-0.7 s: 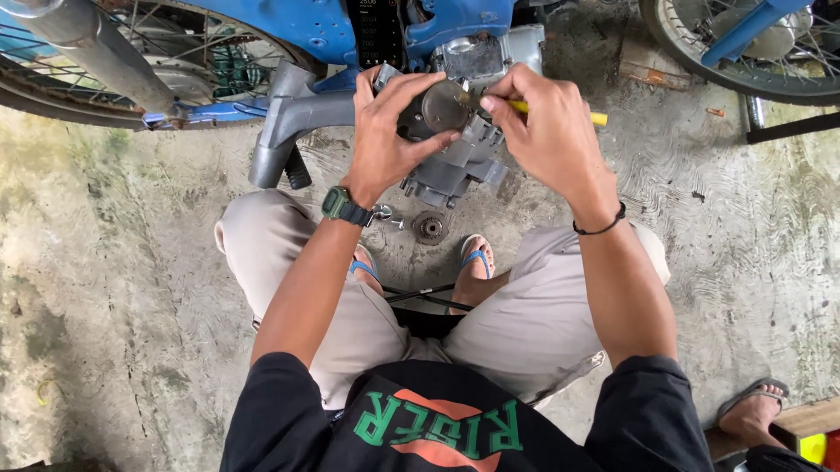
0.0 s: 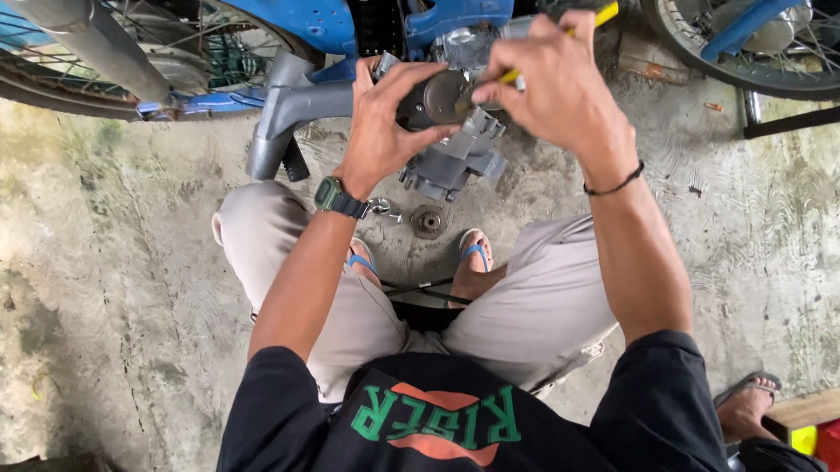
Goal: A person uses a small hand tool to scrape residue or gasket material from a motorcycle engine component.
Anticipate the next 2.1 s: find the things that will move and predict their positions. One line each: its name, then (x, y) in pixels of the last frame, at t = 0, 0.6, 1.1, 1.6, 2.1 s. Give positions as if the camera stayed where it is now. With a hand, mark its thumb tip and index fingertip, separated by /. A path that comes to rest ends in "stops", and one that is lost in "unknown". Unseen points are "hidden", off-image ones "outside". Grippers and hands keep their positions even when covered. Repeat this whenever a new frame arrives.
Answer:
left hand: (456, 133)/(445, 66) (455, 135)/(455, 69) (456, 142)/(460, 65) (451, 132)/(465, 66) (460, 129)/(460, 61)
right hand: (473, 93)/(496, 84) (484, 92)/(504, 84) (482, 98)/(500, 89) (474, 108)/(489, 115) (468, 100)/(482, 97)

